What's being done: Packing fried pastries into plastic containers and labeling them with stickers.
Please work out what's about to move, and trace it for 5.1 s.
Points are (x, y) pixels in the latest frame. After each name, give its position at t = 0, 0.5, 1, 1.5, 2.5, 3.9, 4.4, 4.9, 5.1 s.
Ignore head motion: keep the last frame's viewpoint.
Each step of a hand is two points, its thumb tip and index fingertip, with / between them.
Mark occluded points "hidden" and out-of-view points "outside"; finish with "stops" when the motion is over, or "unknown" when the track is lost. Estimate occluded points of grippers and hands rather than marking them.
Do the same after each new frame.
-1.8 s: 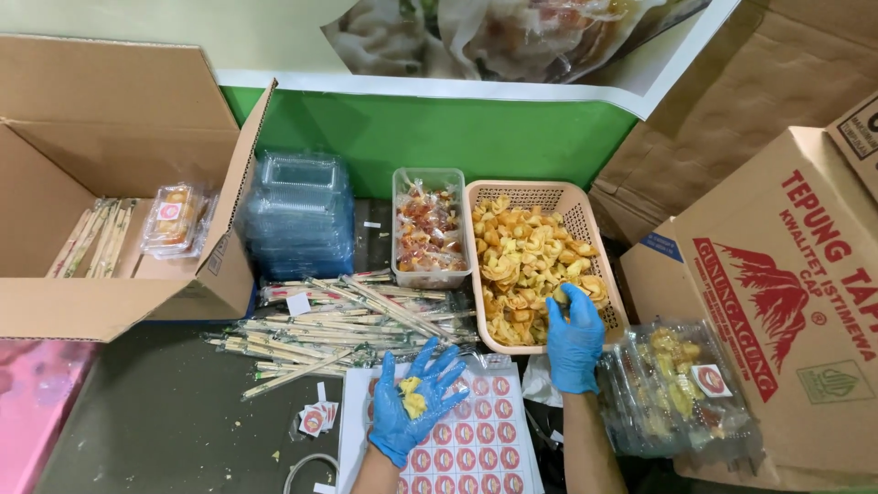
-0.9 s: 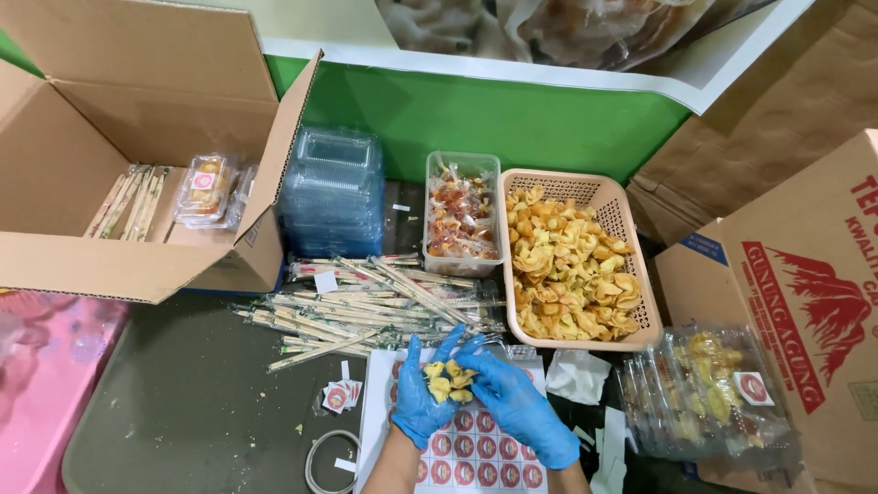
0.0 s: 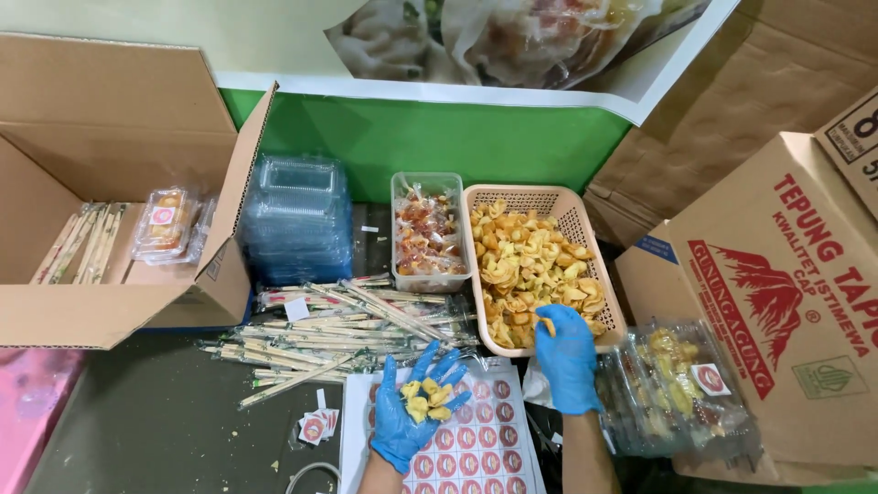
clear plastic clamshell container: (436, 398) (437, 398) (436, 398) (436, 398) (437, 398) (458, 417) (454, 418) (445, 418) (446, 420)
small handful of fried pastries: (439, 399) (440, 399) (439, 399) (439, 399) (440, 399) (458, 416) (454, 417) (445, 416) (446, 420)
single fried pastry: hidden hidden hidden (544, 314) (570, 317) hidden hidden hidden hidden
left hand: (388, 358)/(436, 344) (387, 359)/(437, 346) (387, 358)/(437, 345) (387, 359)/(437, 346) (389, 358)/(437, 344) (392, 360)/(436, 342) (425, 325)/(428, 305) (420, 232)/(426, 220) (416, 225)/(423, 222)
right hand: (536, 328)/(534, 313) (546, 325)/(545, 293) (545, 326)/(547, 294) (549, 322)/(538, 304) (551, 305)/(562, 294) (491, 407)/(494, 391) (492, 414)/(503, 390) (490, 409)/(495, 395) (492, 412)/(494, 398)

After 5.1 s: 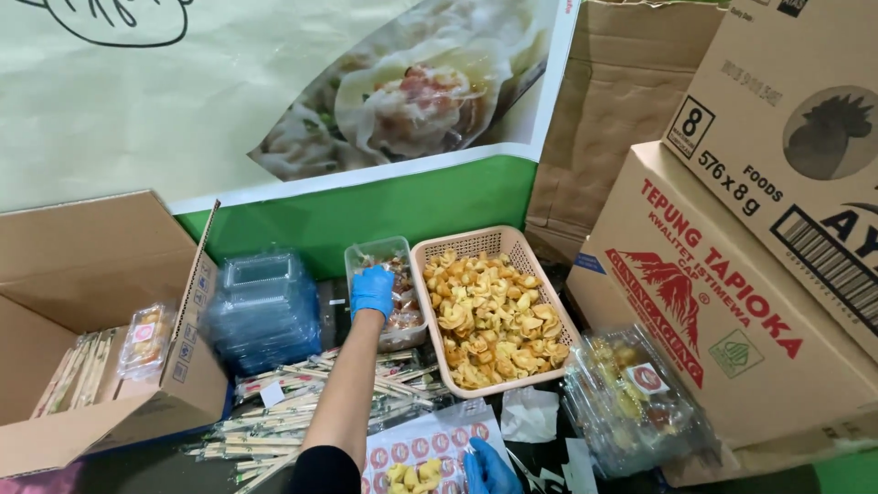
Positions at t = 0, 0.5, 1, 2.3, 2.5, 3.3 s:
clear plastic clamshell container: (427, 475) (428, 480) (450, 466) (433, 474) (425, 477) (426, 481)
red sauce packet: hidden (377, 269) (464, 458) (446, 482) stops
left hand: (378, 291)/(385, 286) (384, 268)/(383, 261) (460, 457)/(464, 445) outside/(410, 479) outside outside
right hand: (469, 457)/(473, 442) (476, 450)/(477, 440) (497, 452)/(480, 446) (470, 461)/(477, 437) (480, 456)/(480, 437) (484, 463)/(495, 441)

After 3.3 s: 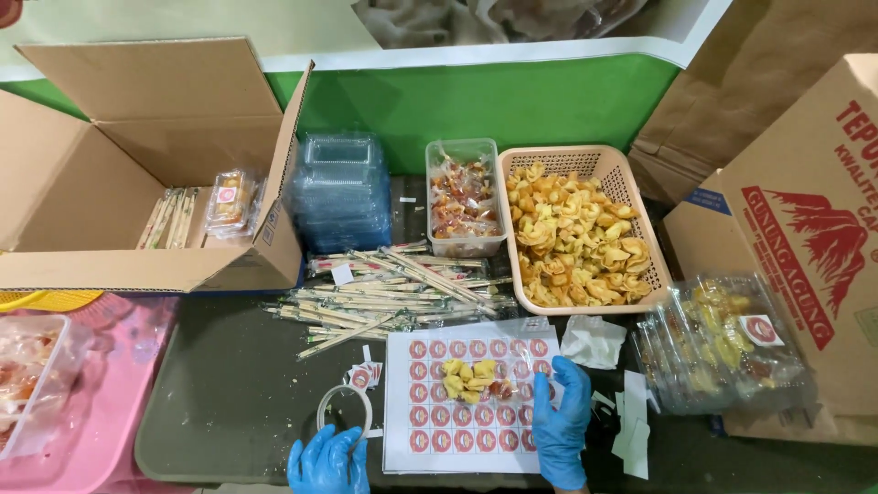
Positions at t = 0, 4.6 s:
left hand: (365, 441)/(357, 435) (520, 396)/(510, 374)
right hand: (541, 377)/(557, 361) (534, 389)/(528, 398)

